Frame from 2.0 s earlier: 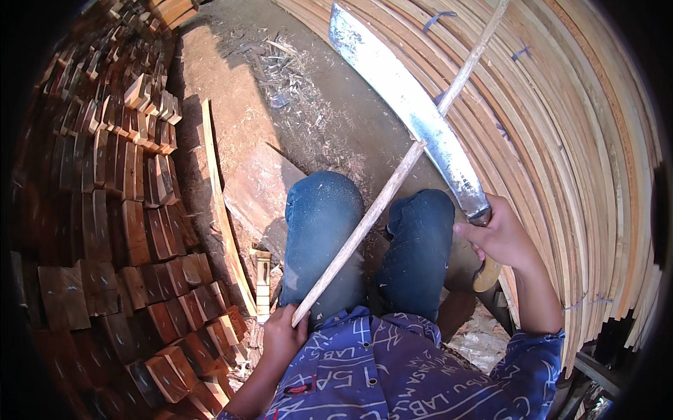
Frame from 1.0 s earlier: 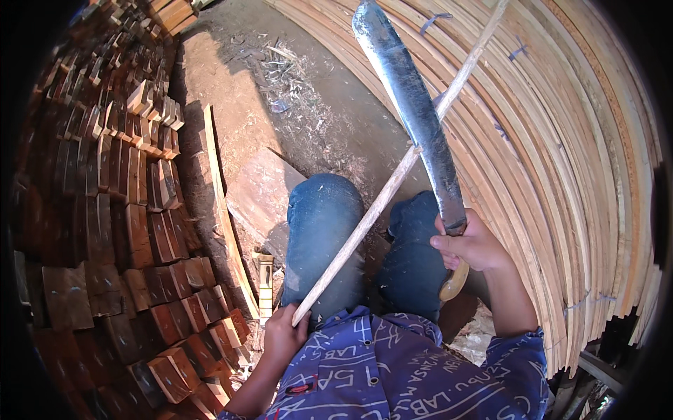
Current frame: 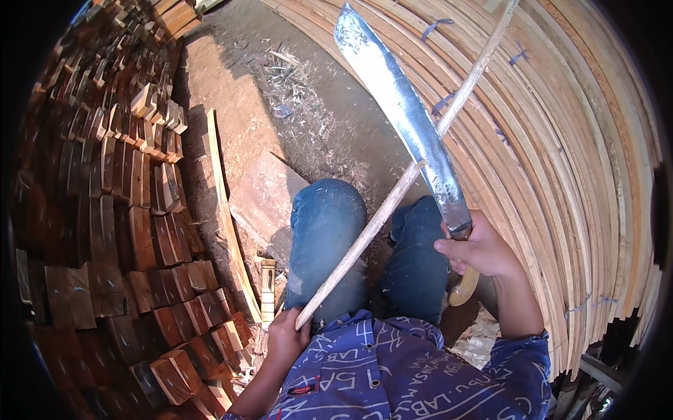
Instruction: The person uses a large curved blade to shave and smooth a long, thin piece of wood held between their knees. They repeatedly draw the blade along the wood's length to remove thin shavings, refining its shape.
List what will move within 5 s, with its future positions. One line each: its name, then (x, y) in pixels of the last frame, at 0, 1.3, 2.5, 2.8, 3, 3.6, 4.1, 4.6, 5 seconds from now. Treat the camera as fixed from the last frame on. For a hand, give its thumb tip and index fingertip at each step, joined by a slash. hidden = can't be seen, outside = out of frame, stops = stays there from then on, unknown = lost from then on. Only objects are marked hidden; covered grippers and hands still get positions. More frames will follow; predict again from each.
machete with wooden handle: (424, 136) (415, 138) (417, 141) (415, 137) (504, 107) (413, 147) (415, 141) (442, 141) (311, 234)
long thin wooden stick: (419, 165) (409, 162) (414, 165) (410, 160) (421, 159) (411, 163) (406, 162) (420, 140) (421, 139)
right hand: (437, 246)/(447, 233) (411, 252)/(422, 240) (405, 253)/(419, 245) (403, 244)/(418, 239) (464, 202)/(478, 202) (404, 259)/(417, 253) (383, 253)/(397, 245) (430, 240)/(436, 239) (398, 253)/(399, 240)

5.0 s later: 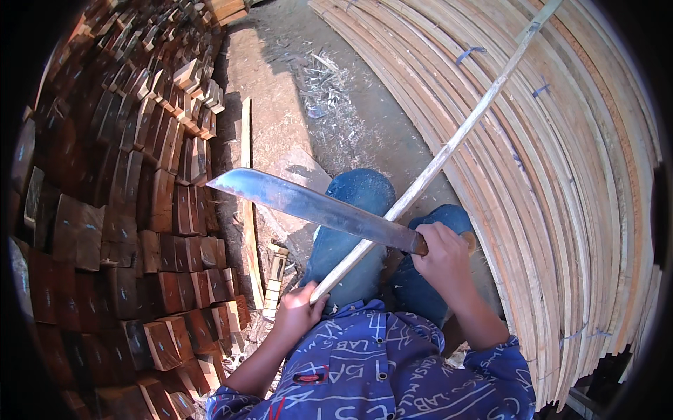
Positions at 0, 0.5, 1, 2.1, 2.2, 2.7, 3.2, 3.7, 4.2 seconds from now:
machete with wooden handle: (342, 216) (381, 217) (368, 215) (419, 154) (376, 208) (504, 113) (411, 169) (382, 207) (425, 143)
long thin wooden stick: (448, 150) (442, 159) (433, 164) (444, 164) (431, 170) (450, 161) (447, 167) (442, 170) (448, 165)
right hand: (418, 246)/(421, 231) (461, 221)/(467, 211) (441, 213)/(451, 211) (482, 222)/(486, 216) (448, 220)/(451, 208) (525, 183)/(529, 187) (483, 194)/(491, 189) (455, 224)/(459, 212) (478, 213)/(484, 208)

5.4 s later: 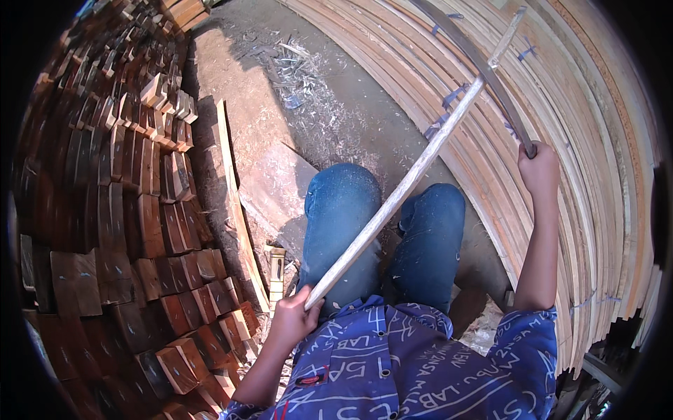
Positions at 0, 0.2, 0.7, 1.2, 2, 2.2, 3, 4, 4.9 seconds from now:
machete with wooden handle: (492, 80) (460, 116) (334, 200) (324, 190) (334, 230) (327, 236) (331, 227) (314, 244) (402, 136)
long thin wooden stick: (434, 147) (428, 145) (393, 130) (391, 127) (397, 123) (393, 129) (404, 133) (393, 140) (420, 128)
left hand: (321, 304)/(312, 297) (320, 305)/(318, 285) (327, 291)/(325, 265) (346, 271)/(334, 262) (350, 269)/(338, 258) (349, 271)/(336, 259) (341, 273)/(333, 265) (325, 292)/(316, 271) (319, 288)/(312, 266)
right hand: (520, 144)/(525, 152) (477, 186)/(488, 197) (393, 250)/(412, 251) (377, 251)/(405, 245) (395, 247)/(425, 222) (378, 245)/(412, 222) (382, 235)/(419, 209) (364, 256)/(401, 232) (448, 201)/(473, 198)

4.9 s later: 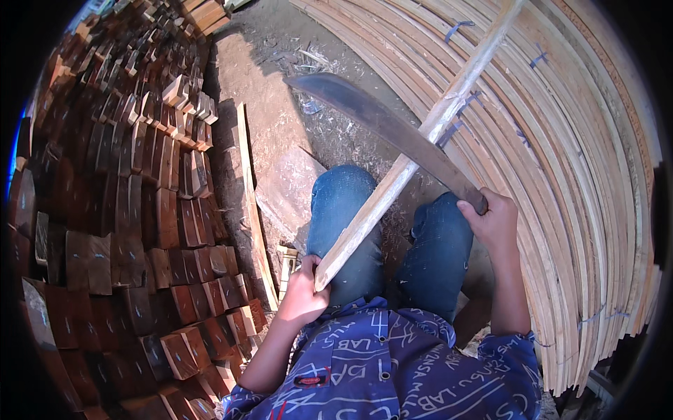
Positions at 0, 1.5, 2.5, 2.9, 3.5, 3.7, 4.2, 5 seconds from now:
machete with wooden handle: (410, 142) (325, 224) (415, 163) (384, 162) (407, 145) (342, 196) (364, 190) (347, 203)
long thin wooden stick: (428, 134) (416, 140) (440, 120) (442, 121) (448, 141) (439, 142) (441, 137) (435, 138)
left hand: (325, 286)/(319, 264) (326, 282)/(320, 272) (333, 276)/(325, 268) stops
right hand: (454, 205)/(479, 203) (374, 241)/(414, 221) (408, 260)/(425, 265) (395, 256)/(406, 260) (391, 242)/(404, 247) (388, 265)/(396, 258) (397, 265)/(406, 260) (392, 267)/(399, 256)

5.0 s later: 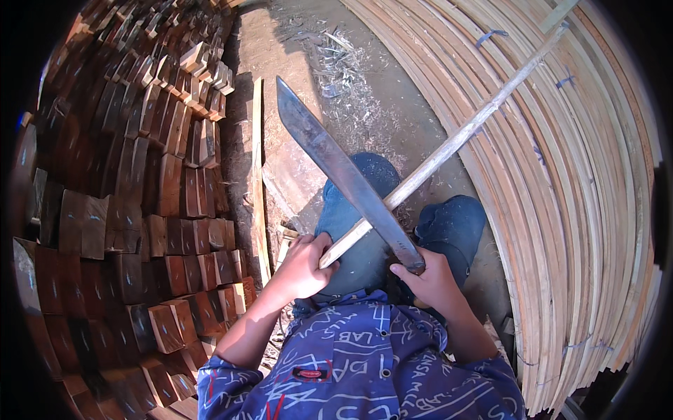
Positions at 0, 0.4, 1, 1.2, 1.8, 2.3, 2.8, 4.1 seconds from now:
machete with wooden handle: (360, 191) (435, 165) (430, 154) (409, 165) (446, 155) (389, 175) (391, 168) (377, 193)
long thin wooden stick: (457, 140) (459, 143) (456, 143) (449, 146) (457, 143) (446, 145) (451, 146) (479, 167)
left hand: (333, 265)/(328, 254) (333, 267)/(329, 255) (331, 267)/(327, 254) (328, 267)/(323, 255) (327, 269)/(324, 255) (328, 268)/(324, 258) (328, 270)/(324, 256) (336, 283)/(332, 269)
right hand: (397, 264)/(405, 253) (423, 245)/(428, 245) (422, 234)/(429, 237) (409, 251)/(416, 251) (436, 237)/(442, 238) (412, 254)/(415, 244) (412, 249)/(419, 241) (425, 274)/(440, 267)

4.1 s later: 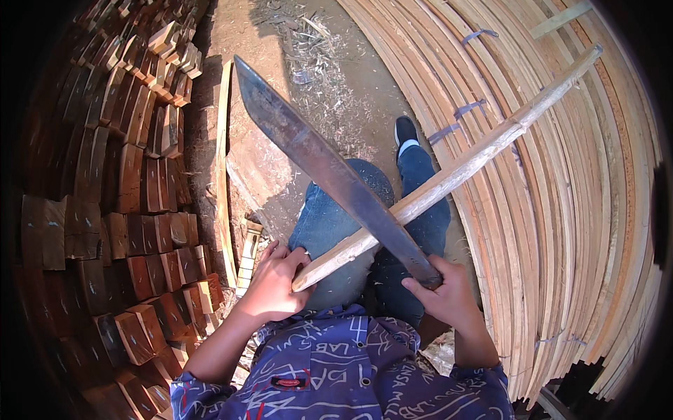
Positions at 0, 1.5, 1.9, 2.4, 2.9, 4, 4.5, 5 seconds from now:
machete with wooden handle: (352, 191) (466, 175) (462, 179) (471, 174) (436, 176) (336, 212) (365, 186) (355, 189)
long thin wooden stick: (463, 169) (450, 180) (446, 180) (446, 176) (441, 172) (441, 173) (436, 168) (438, 166)
left hand: (308, 287)/(304, 272) (326, 277)/(318, 266) (322, 281)/(318, 267) (320, 281)/(315, 267) stops
right hand: (404, 279)/(418, 271) (417, 252)/(425, 253) (412, 259)/(421, 258) (421, 251)/(431, 252) (405, 269)/(412, 257) (378, 281)/(389, 275) (390, 272)/(396, 262) (388, 274)/(396, 260)

